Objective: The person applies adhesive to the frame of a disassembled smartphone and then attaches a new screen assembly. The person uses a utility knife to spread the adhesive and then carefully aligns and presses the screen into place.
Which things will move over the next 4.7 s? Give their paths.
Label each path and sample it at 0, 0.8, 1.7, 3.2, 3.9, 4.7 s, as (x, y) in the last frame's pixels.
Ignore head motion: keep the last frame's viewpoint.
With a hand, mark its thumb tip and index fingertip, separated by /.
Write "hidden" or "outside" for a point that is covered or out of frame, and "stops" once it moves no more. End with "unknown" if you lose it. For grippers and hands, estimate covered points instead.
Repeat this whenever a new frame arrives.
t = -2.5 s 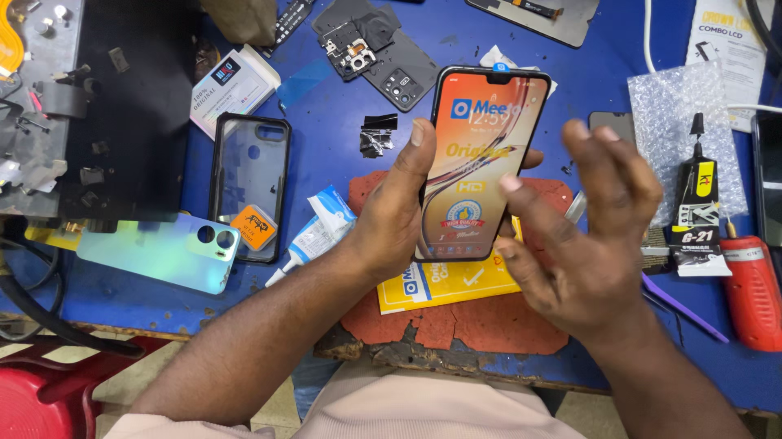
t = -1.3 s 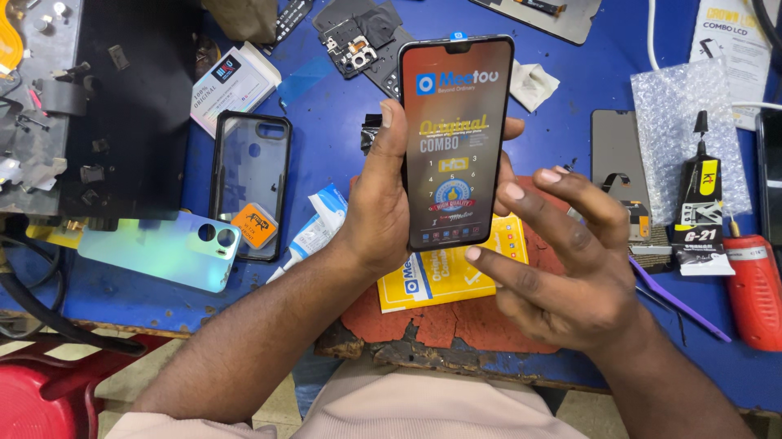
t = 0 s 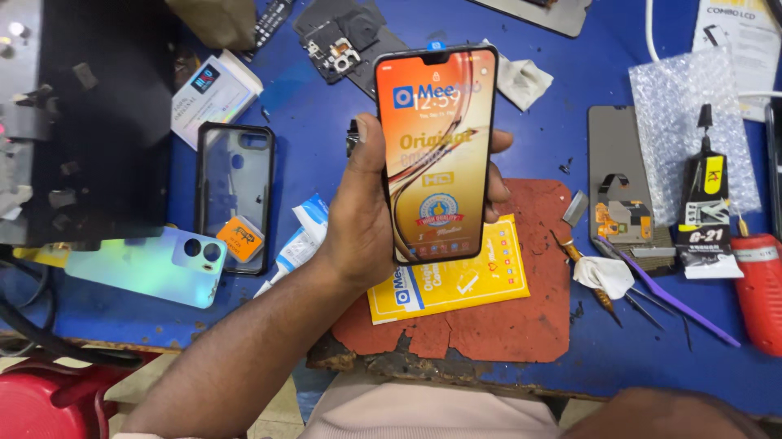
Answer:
smartphone frame: (436, 156) (428, 154) (424, 147) (439, 157) (432, 161) (453, 180)
new screen assembly with yellow backing: (436, 156) (428, 154) (424, 147) (439, 157) (432, 161) (453, 180)
left hand: (349, 114)/(487, 144) (345, 118)/(471, 141) (339, 112)/(472, 148) (351, 136)/(481, 145) (351, 133)/(475, 145) (393, 130)/(497, 162)
right hand: outside (605, 435)/(566, 429) (633, 334)/(640, 315) (459, 251)/(449, 200) (468, 241)/(476, 180) (485, 238)/(516, 169)

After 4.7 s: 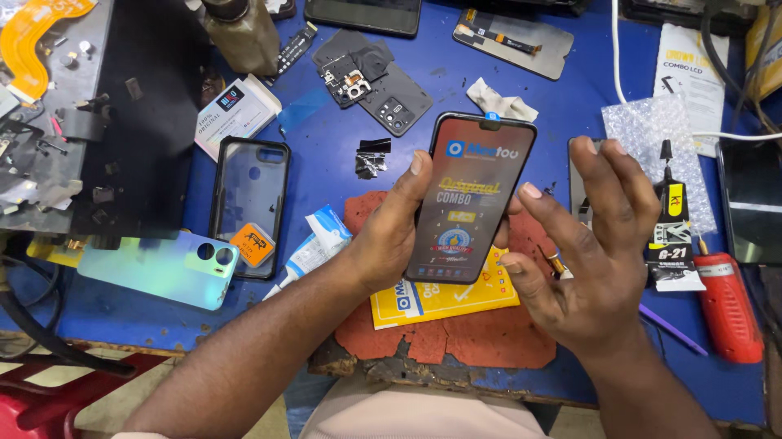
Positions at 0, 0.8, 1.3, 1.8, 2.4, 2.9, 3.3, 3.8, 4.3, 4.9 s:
smartphone frame: (468, 199) (459, 190) (459, 191) (462, 192) (466, 194) (467, 194) (448, 172) (487, 176) (472, 167) (505, 213)
new screen assembly with yellow backing: (468, 199) (459, 190) (459, 191) (462, 192) (466, 194) (467, 194) (448, 172) (487, 176) hidden hidden
silver phone battery: hidden hidden hidden hidden hidden hidden hidden hidden (483, 181) (503, 238)
left hand: (418, 152)/(506, 186) (403, 147)/(501, 188) (401, 146)/(501, 186) (405, 148)/(495, 167) (409, 152)/(494, 171) (411, 153)/(497, 173) (379, 141)/(483, 153) (444, 160)/(481, 138) (481, 218)/(488, 125) (479, 215)/(525, 200)
right hand: (499, 251)/(528, 190) (508, 241)/(529, 196) (506, 243)/(529, 197) (475, 263)/(489, 209) (490, 255)/(501, 206) (479, 261)/(492, 211) (497, 234)/(497, 191) (488, 242)/(490, 199) (484, 256)/(505, 202) (549, 219)/(565, 209)

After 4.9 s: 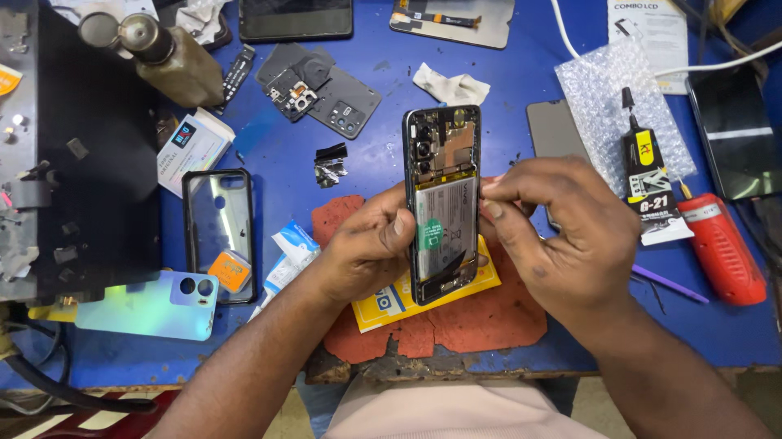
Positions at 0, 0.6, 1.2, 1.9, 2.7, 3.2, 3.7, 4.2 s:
smartphone frame: (444, 204) (457, 217) (460, 220) (441, 185) (432, 185) (417, 182) (390, 170) (432, 183)
silver phone battery: (446, 229) (454, 242) (459, 244) (450, 205) (472, 202) (476, 182) (499, 187) (461, 253)
left hand: (403, 214)/(472, 184) (421, 230)/(483, 204) (429, 237)/(489, 212) (450, 234)/(460, 158) (430, 216)/(445, 167) (403, 203)/(427, 163) (341, 180)/(426, 142) (419, 216)/(437, 136)
right hand: (492, 201)/(502, 189) (490, 198)/(494, 184) (500, 192)/(498, 187) (462, 236)/(464, 223) (505, 215)/(526, 186) (510, 178)/(515, 141) (518, 186)/(533, 131) (491, 198)/(491, 188)

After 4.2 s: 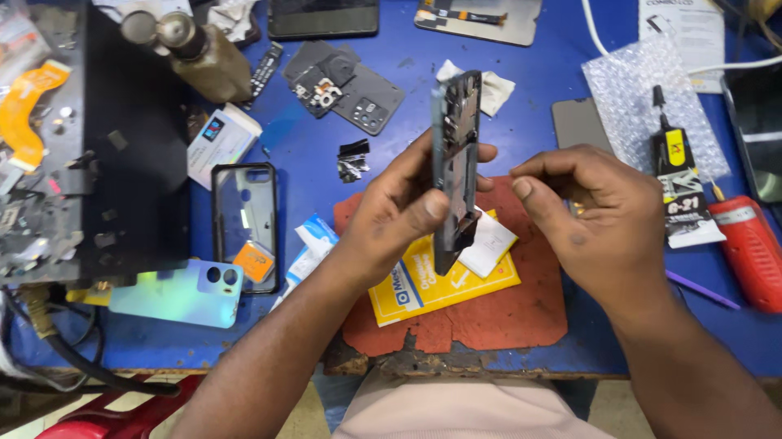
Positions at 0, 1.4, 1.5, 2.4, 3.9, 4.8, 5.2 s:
smartphone frame: (456, 171) (476, 194) (480, 196) (488, 212) (444, 149) (476, 115) (470, 121)
left hand: (442, 202)/(461, 124) (464, 217)/(487, 173) (456, 223)/(484, 178) (463, 226)/(494, 191) (446, 205)/(445, 116) (425, 179)/(421, 113) (423, 187)/(420, 116)
right hand: (517, 187)/(517, 177) (489, 206)/(508, 200) (495, 201)/(516, 191) (501, 204)/(510, 186) (461, 241)/(505, 169) (517, 190)/(542, 152) (508, 208)/(532, 142)

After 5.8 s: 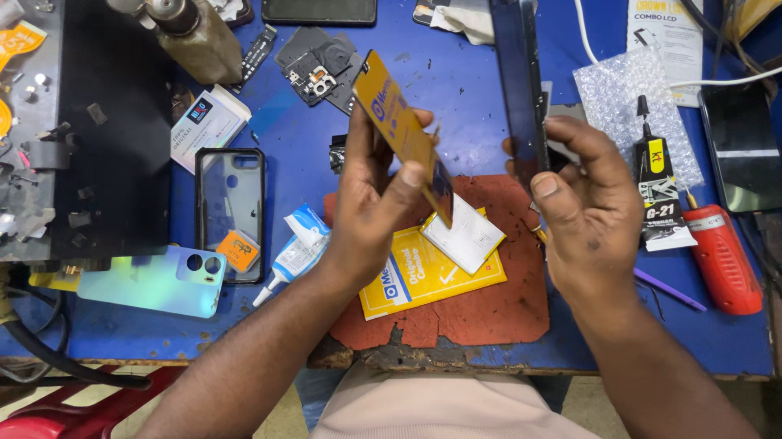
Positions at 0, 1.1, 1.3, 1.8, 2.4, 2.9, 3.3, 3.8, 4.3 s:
smartphone frame: (520, 98) (471, 237) (446, 227) (468, 189) (486, 196) (446, 220) (430, 240) (423, 256) (432, 245)
new screen assembly with yellow backing: (403, 134) (419, 168) (353, 122) (181, 100) (214, 115) (242, 99) (291, 123) (358, 147) (370, 141)
left hand: (422, 164)/(384, 91) (362, 191)/(443, 136) (338, 164)/(372, 91) (146, 141)/(194, 79) (152, 137)/(183, 68) (163, 118)/(275, 79) (211, 106)/(351, 87) (279, 125)/(397, 115) (297, 116)/(403, 86)
right hand: (534, 178)/(546, 132) (470, 270)/(461, 190) (473, 275)/(458, 190) (525, 198)/(483, 183) (545, 181)/(485, 195) (488, 264)/(451, 223) (477, 288)/(414, 240) (470, 296)/(431, 231) (664, 155)/(707, 111)

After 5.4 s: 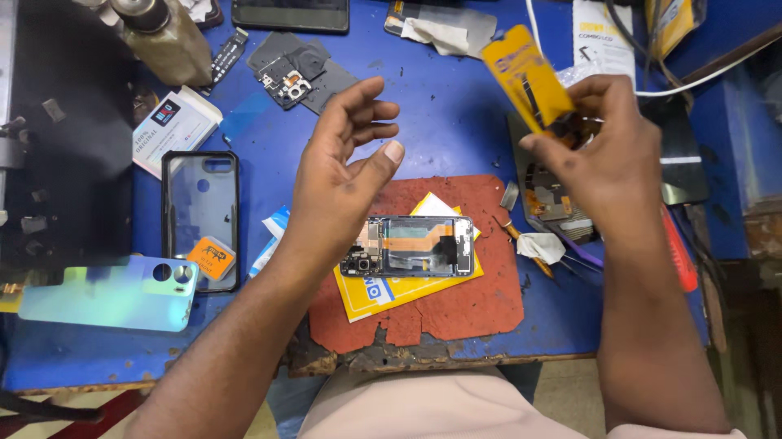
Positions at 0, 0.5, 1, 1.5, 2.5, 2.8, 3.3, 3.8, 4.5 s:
smartphone frame: (407, 246) (407, 246) (407, 246) (407, 246) (407, 246) (407, 246) (407, 246) (407, 246) (390, 227)
new screen assembly with yellow backing: (535, 91) (597, 67) (583, 75) stops
black and yellow G-21 adhesive tube: (601, 171) (601, 171) (597, 174) (492, 242) (457, 316) (472, 277) (503, 244) (534, 217) (497, 310)
left hand: (399, 155)/(380, 87) (398, 155)/(377, 92) (388, 150)/(367, 98) (445, 258)/(436, 185) (430, 357)/(419, 321) (387, 304)/(381, 284) (301, 242)/(303, 241) (330, 221)/(321, 186) (354, 272)/(330, 201)
right hand: (526, 138)/(581, 93) (592, 101)/(642, 58) (578, 176)/(616, 157) (476, 254)/(490, 213) (458, 328)/(445, 298) (472, 292)/(466, 262) (498, 262)/(499, 235) (535, 234)/(536, 208) (498, 319)/(489, 287)

